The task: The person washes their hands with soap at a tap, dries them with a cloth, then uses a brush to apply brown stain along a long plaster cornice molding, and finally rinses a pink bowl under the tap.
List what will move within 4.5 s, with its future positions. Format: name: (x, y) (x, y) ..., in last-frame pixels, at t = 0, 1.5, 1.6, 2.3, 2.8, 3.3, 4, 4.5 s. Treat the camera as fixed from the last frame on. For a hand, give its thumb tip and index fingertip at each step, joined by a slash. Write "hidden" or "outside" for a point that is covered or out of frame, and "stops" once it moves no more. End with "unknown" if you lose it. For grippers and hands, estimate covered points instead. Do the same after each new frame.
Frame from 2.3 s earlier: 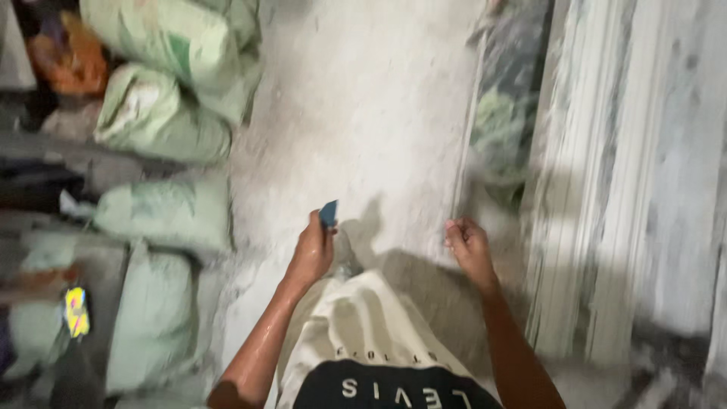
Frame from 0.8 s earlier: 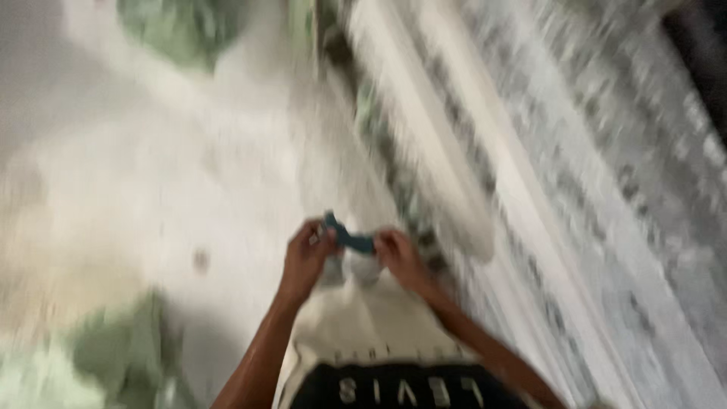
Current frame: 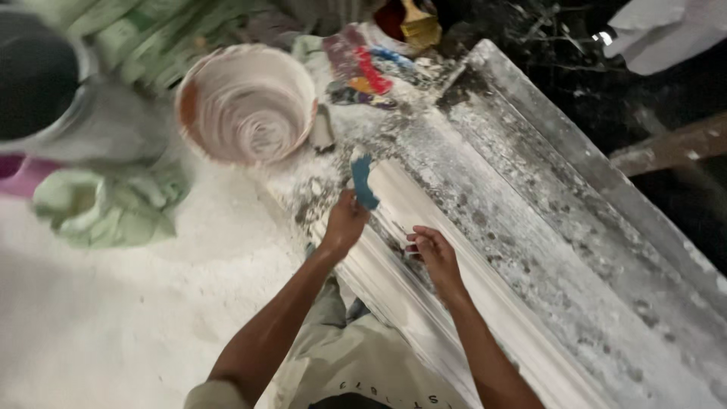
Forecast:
teal plastic profile scraper: (362, 182) (381, 78) stops
white cloth with red print: (665, 32) outside outside outside outside (275, 375) (210, 397) outside
left hand: (367, 203)/(363, 191) (456, 154)/(458, 124) (471, 85)/(476, 74) (424, 379)/(434, 390) (316, 397)/(323, 388) (261, 381)/(274, 371) outside outside
right hand: (421, 238)/(415, 230) outside outside outside outside (268, 378)/(293, 357) (331, 389)/(342, 405) outside

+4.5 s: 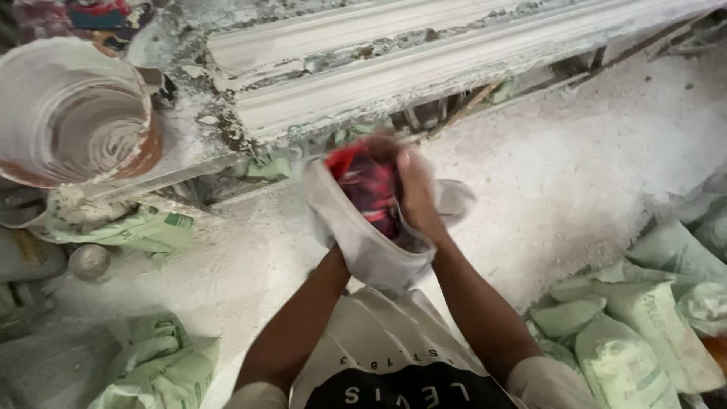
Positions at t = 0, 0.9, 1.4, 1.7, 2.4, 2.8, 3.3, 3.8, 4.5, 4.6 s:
white cloth with red print: (375, 216) (334, 234) (339, 238) (306, 219) (293, 213) (276, 189) (250, 198) (309, 99) outside outside
left hand: (404, 187)/(402, 178) (400, 240)/(401, 233) (365, 228)/(363, 219) (339, 181)/(352, 171) (307, 145)/(297, 143) (284, 157)/(267, 152) (123, 40)/(165, 4) (260, 51)/(293, 29) outside outside
right hand: (405, 158)/(372, 150) (338, 247)/(334, 238) (326, 253)/(321, 242) (322, 260)/(303, 260) (257, 203)/(247, 213) (261, 142)/(240, 146) (245, 187)/(229, 188) (317, 111)/(304, 112) outside outside

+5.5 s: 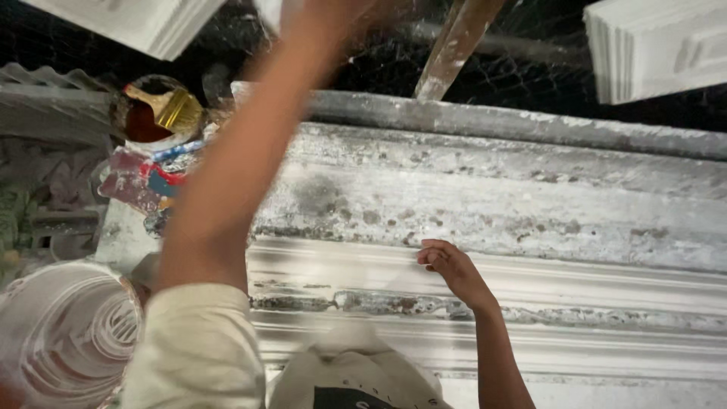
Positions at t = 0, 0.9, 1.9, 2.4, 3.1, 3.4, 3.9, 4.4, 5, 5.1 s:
long brown cornice mold: (534, 210) (514, 205) (511, 220) (502, 220) (477, 210) (473, 209) (462, 210) (434, 200) stops
paintbrush with yellow ferrule: (165, 106) (165, 106) (165, 106) (165, 106) (165, 106) (165, 106) (165, 106) (165, 106) (156, 87) (145, 84)
right hand: (432, 256)/(423, 245) (512, 233)/(507, 230) (509, 229)/(498, 237) (516, 234)/(507, 250) (456, 227)/(482, 200) (458, 227)/(480, 202) (424, 222)/(433, 199) (328, 230)/(328, 216) (315, 241)/(317, 229) (314, 240)/(315, 228)

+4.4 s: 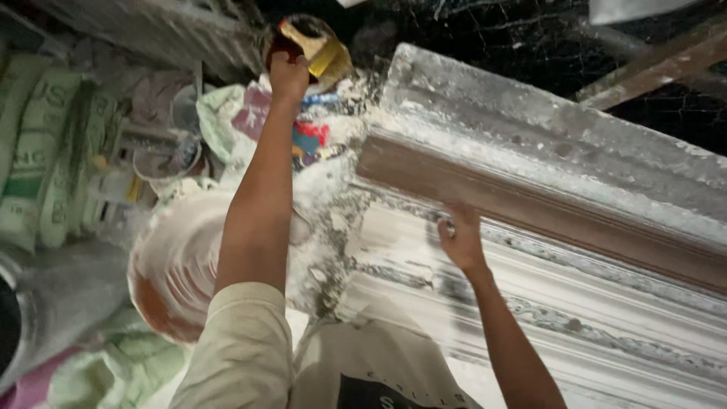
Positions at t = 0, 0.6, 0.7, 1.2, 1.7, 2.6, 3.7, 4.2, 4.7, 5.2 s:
paintbrush with yellow ferrule: (317, 50) (311, 37) (299, 31) (294, 32) (285, 37) (285, 39) (269, 26) (300, 81) (436, 156) (602, 198)
left hand: (306, 38)/(289, 34) (322, 21)/(316, 24) (314, 21)/(304, 22) (305, 28)/(297, 28) (296, 26)/(293, 19) (297, 19)/(295, 21) (271, 13)/(268, 3) (296, 71)/(294, 65) (443, 173)/(469, 168) (589, 216)/(626, 209)
right hand: (443, 221)/(447, 207) (433, 230)/(436, 218) (431, 228)/(434, 216) (423, 217)/(424, 205) (432, 219)/(434, 207) (432, 212)/(434, 200) (441, 218)/(442, 210) (453, 232)/(452, 226) (474, 256)/(474, 249) (541, 302)/(539, 293)

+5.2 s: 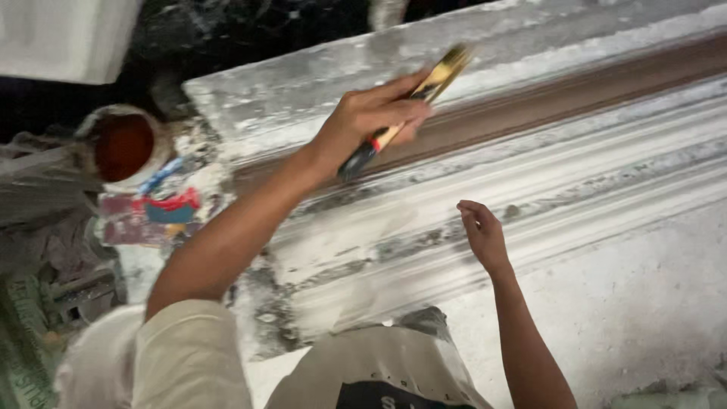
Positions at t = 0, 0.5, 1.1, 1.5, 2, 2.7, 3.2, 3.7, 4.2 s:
paintbrush with yellow ferrule: (411, 107) (625, 77) outside outside outside outside outside outside outside
left hand: (407, 130)/(421, 108) (643, 89)/(656, 79) outside outside outside outside outside outside outside
right hand: (464, 213)/(461, 204) (658, 217)/(650, 207) outside outside outside outside outside outside outside

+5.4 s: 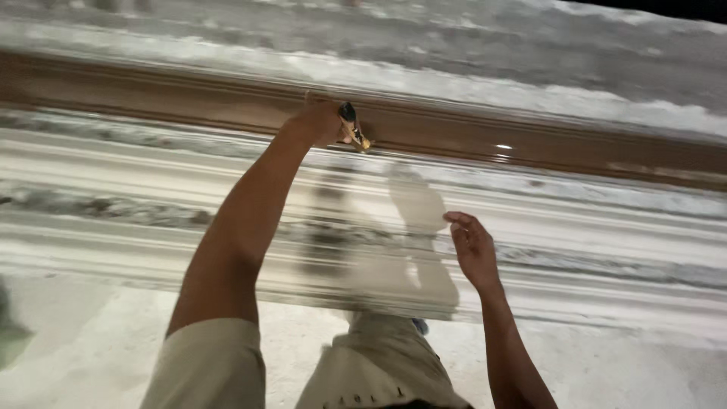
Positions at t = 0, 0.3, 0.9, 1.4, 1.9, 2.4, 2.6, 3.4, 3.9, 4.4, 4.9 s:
paintbrush with yellow ferrule: (354, 128) (255, 123) (75, 101) outside outside (165, 71) (212, 71) (450, 117) (592, 142) outside outside
left hand: (349, 135)/(355, 130) (247, 126)/(256, 126) (70, 103)/(81, 99) outside outside (176, 83)/(175, 70) (225, 82)/(227, 67) (464, 130)/(458, 113) (604, 155)/(604, 134) outside outside
right hand: (455, 227)/(449, 217) (350, 188)/(346, 179) (168, 164)/(173, 155) (119, 156)/(128, 146) (130, 169)/(140, 160) (253, 224)/(260, 214) (337, 250)/(341, 240) (595, 268)/(589, 258) (716, 274)/(706, 265) outside outside

